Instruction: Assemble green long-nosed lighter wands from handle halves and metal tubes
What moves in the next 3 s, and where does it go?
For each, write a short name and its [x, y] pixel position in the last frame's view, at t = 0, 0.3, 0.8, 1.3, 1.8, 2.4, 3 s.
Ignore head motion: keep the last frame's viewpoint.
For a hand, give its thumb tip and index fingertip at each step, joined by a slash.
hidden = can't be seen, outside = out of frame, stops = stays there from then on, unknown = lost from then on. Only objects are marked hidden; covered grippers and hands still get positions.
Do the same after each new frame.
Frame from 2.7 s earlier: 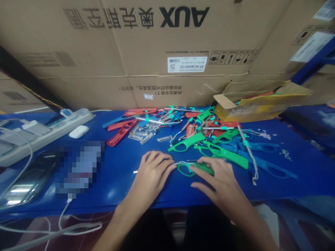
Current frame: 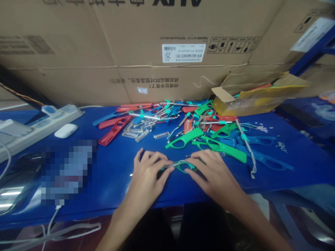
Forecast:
left hand: [172, 167]/[174, 166] [172, 167]/[176, 167] [172, 166]/[178, 160] [172, 166]/[177, 160] [173, 166]/[177, 160] [172, 165]/[176, 165] [171, 166]/[174, 158]
right hand: [188, 169]/[185, 164] [187, 169]/[185, 165] [187, 168]/[182, 163] [186, 169]/[182, 165] [185, 170]/[183, 165] [192, 165]/[192, 161] [200, 163]/[196, 160]

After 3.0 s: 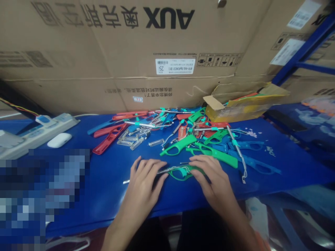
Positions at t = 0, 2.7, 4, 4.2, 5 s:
metal tube with teal trigger and wires: [155, 174] [163, 171] stops
clear plastic fuel tank: [156, 143] [151, 115] [176, 130] stops
left hand: [165, 173]/[168, 165] [157, 117]/[159, 113] [177, 132]/[180, 135] stops

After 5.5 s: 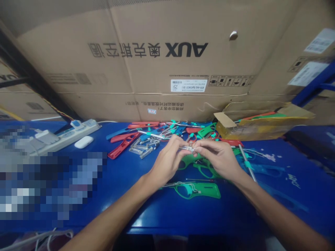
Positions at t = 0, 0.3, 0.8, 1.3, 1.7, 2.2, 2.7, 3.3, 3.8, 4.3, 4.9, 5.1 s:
metal tube with teal trigger and wires: [169, 185] [169, 185] [169, 185] [169, 185] [169, 185] [167, 185] [167, 185] [165, 184] [164, 183] stops
clear plastic fuel tank: [187, 149] [187, 147] [193, 148] [198, 149] [206, 159] [212, 172] [206, 177] [203, 176] [199, 172] stops
left hand: [188, 150]/[191, 148] [188, 150]/[191, 147] [191, 155]/[192, 147] [192, 151]/[200, 150] [193, 159]/[196, 155] [189, 181]/[186, 178] [180, 179]/[182, 185] [180, 177]/[185, 179] [185, 178]/[189, 180] [185, 177]/[185, 180] stops
right hand: [195, 149]/[194, 155] [194, 148]/[193, 153] [199, 145]/[194, 147] [191, 156]/[183, 154] [208, 168]/[203, 172] [213, 173]/[209, 178] [208, 184]/[202, 180] [200, 182]/[201, 180] [198, 178]/[199, 175] [197, 179]/[198, 176] stops

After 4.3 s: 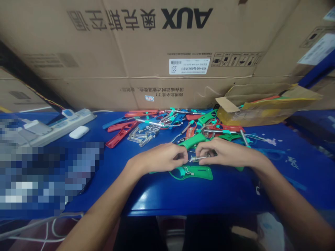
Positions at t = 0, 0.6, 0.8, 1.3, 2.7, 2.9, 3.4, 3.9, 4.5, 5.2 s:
green lighter handle half: [192, 172] [192, 172] [192, 172] [192, 172] [192, 172] [192, 172] [192, 172] [185, 175] [184, 176] [186, 174]
metal tube with teal trigger and wires: [164, 169] [163, 169] [163, 169] [163, 169] [161, 170] [162, 170] [163, 167] [154, 170] stops
clear plastic fuel tank: [199, 158] [198, 159] [198, 158] [197, 158] [195, 160] [195, 160] [196, 161] [200, 171] stops
left hand: [186, 162]/[186, 166] [186, 162]/[185, 166] [186, 162]/[185, 166] [184, 162]/[184, 166] [181, 163]/[182, 166] [180, 163]/[182, 167] [183, 163]/[184, 164] [160, 166]/[163, 160] [161, 170]/[164, 171] [160, 171]/[162, 171]
right hand: [199, 164]/[199, 161] [198, 164]/[197, 162] [198, 164]/[197, 161] [196, 162]/[195, 162] [194, 165]/[192, 165] [194, 165]/[193, 165] [195, 166]/[192, 165] [195, 174]/[192, 168] [199, 176]/[193, 168] [199, 174]/[193, 170]

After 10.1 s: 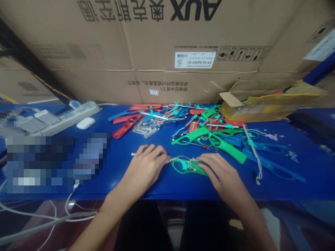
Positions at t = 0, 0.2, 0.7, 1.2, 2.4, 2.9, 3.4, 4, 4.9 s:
metal tube with teal trigger and wires: [162, 158] [162, 158] [162, 159] [161, 160] [160, 161] [161, 161] [161, 162] [161, 164] [163, 165]
left hand: [169, 159]/[168, 161] [169, 159]/[167, 162] [168, 159]/[167, 161] [169, 163]/[170, 163] [168, 163]/[169, 162] [167, 162]/[169, 162] [168, 163]/[170, 164] [170, 166]/[178, 158] [170, 167]/[181, 164]
right hand: [202, 165]/[195, 162] [203, 166]/[196, 161] [204, 165]/[197, 163] [205, 167]/[197, 165] [205, 170]/[195, 166] [215, 171]/[189, 165] [204, 171]/[191, 164] [196, 166]/[184, 161] [196, 165]/[185, 163]

